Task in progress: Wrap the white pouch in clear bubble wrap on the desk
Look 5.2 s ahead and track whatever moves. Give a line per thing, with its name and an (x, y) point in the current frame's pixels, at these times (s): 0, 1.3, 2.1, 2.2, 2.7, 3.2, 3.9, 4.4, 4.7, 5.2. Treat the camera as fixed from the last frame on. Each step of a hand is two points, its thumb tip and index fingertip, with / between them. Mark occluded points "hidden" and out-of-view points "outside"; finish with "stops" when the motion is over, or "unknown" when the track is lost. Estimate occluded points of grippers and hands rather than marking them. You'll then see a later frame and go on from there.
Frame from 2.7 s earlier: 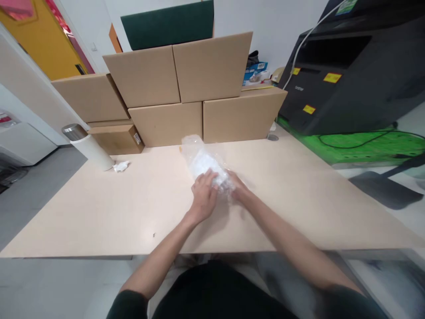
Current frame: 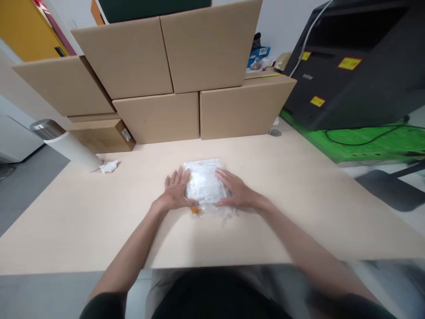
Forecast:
white pouch with yellow circles: (205, 184) (156, 203) (179, 191) (183, 199) (183, 199) (177, 207) (125, 221) (118, 226) (130, 226) (170, 198)
clear bubble wrap sheet: (207, 188) (185, 172) (202, 179) (205, 179) (195, 184) (197, 189) (197, 188) (190, 189) (197, 192) (198, 183)
left hand: (197, 204)/(189, 169) (151, 183)/(157, 176) (161, 203)/(144, 191) (169, 207)/(163, 195) (124, 226)/(99, 219) (164, 200)/(165, 208) (123, 213)/(125, 219) (123, 214)/(124, 214) (152, 194)/(152, 193) (201, 196)/(194, 195)
right hand: (216, 203)/(213, 172) (229, 176)/(228, 175) (229, 186)/(229, 180) (229, 186)/(228, 178) (238, 178)/(238, 165) (242, 173)/(246, 166) (245, 171)/(250, 162) (142, 219)/(144, 207) (157, 200)/(152, 204) (199, 192)/(196, 187)

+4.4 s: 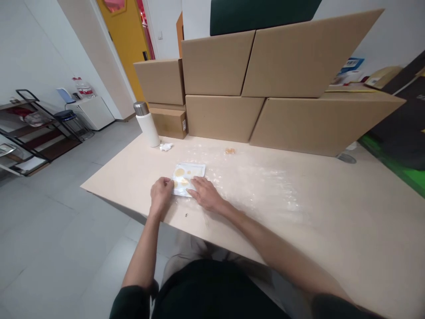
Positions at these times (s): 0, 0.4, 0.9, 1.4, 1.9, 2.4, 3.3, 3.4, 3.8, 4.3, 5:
white pouch with yellow circles: (189, 180) (208, 179) (220, 179) (237, 179) (276, 173) (277, 176) (264, 180) (262, 180) (268, 178) (269, 176) (270, 173)
clear bubble wrap sheet: (232, 182) (245, 183) (243, 178) (248, 179) (266, 172) (266, 173) (256, 186) stops
left hand: (172, 181)/(171, 183) (206, 171)/(204, 171) (244, 190)/(234, 189) (213, 181)/(204, 169) (287, 199)/(285, 182) (289, 204)/(284, 188) (247, 174)/(228, 158) unknown
right hand: (187, 190)/(187, 183) (208, 178)/(199, 180) (244, 186)/(240, 181) (229, 176)/(224, 181) (290, 181)/(284, 179) (266, 167)/(273, 170) (267, 169)/(273, 164) (269, 172)/(268, 164) (264, 196)/(264, 171) unknown

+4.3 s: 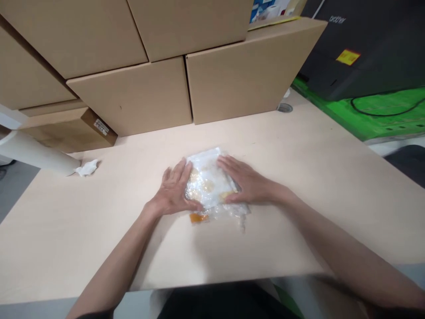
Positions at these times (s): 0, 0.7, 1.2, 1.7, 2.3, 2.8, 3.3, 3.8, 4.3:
white pouch with yellow circles: (208, 179) (207, 180) (208, 180) (212, 181) (206, 187) (210, 189) (159, 181) (197, 203) (173, 182)
clear bubble wrap sheet: (211, 185) (210, 184) (212, 185) (214, 186) (211, 192) (216, 192) (195, 179) (215, 187) (200, 172)

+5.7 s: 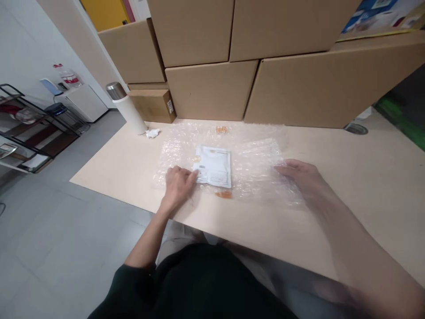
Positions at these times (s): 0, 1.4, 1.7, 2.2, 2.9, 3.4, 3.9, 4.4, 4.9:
white pouch with yellow circles: (213, 167) (173, 163) (193, 168) (206, 163) (240, 148) (249, 154) (253, 179) (245, 165) (243, 164)
clear bubble wrap sheet: (226, 167) (218, 164) (221, 162) (230, 157) (246, 148) (251, 150) (257, 188) (247, 172) (246, 171)
left hand: (194, 172)/(192, 179) (162, 165)/(160, 167) (184, 149)/(195, 154) (211, 167)/(210, 161) (249, 158)/(251, 145) (267, 175)/(268, 160) (219, 136)/(240, 150) (230, 155)/(221, 142) (226, 184)/(229, 148)
right hand: (273, 168)/(278, 168) (167, 169)/(169, 170) (199, 154)/(190, 158) (212, 160)/(212, 163) (248, 154)/(246, 158) (254, 141)/(261, 146) (265, 162)/(261, 154) (259, 155)/(265, 146) (258, 185)/(263, 153)

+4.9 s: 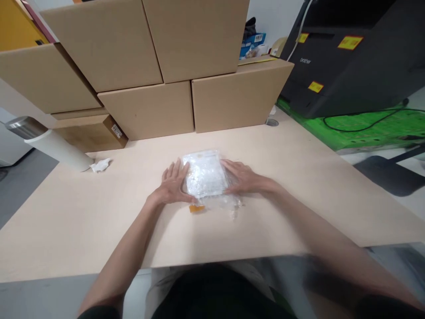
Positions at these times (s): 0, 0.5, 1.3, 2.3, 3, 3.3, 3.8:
white pouch with yellow circles: (205, 175) (204, 175) (206, 174) (159, 178) (177, 195) (184, 184) (185, 184)
clear bubble wrap sheet: (209, 182) (208, 181) (210, 178) (196, 172) (214, 187) (213, 185) (217, 182)
left hand: (196, 202)/(189, 164) (195, 200)/(191, 164) (207, 194)/(211, 179) (153, 167)/(158, 168) (170, 184)/(174, 186) (174, 199)/(149, 184) (151, 214)/(121, 194)
right hand: (223, 192)/(218, 160) (222, 192)/(217, 161) (227, 172)/(225, 164) (223, 180)/(222, 160) (232, 173)/(233, 165) (234, 172)/(235, 165) (236, 170)/(235, 163)

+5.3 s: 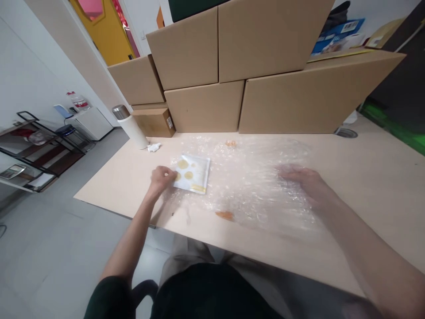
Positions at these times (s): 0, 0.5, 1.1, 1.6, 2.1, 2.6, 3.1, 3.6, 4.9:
white pouch with yellow circles: hidden (184, 173) (185, 171) (216, 173) (210, 175) (255, 164) (252, 165) (257, 186) (243, 169)
clear bubble wrap sheet: (238, 183) (236, 182) (233, 179) (239, 177) (240, 174) (257, 166) (256, 165) (267, 200) (245, 177)
right hand: (279, 176)/(279, 168) (302, 167)/(309, 164) (186, 172)/(184, 171) (233, 168)/(233, 163) (218, 168)/(218, 176) (275, 163)/(276, 164) (258, 155)/(269, 157) (276, 171)/(273, 167) (255, 193)/(255, 160)

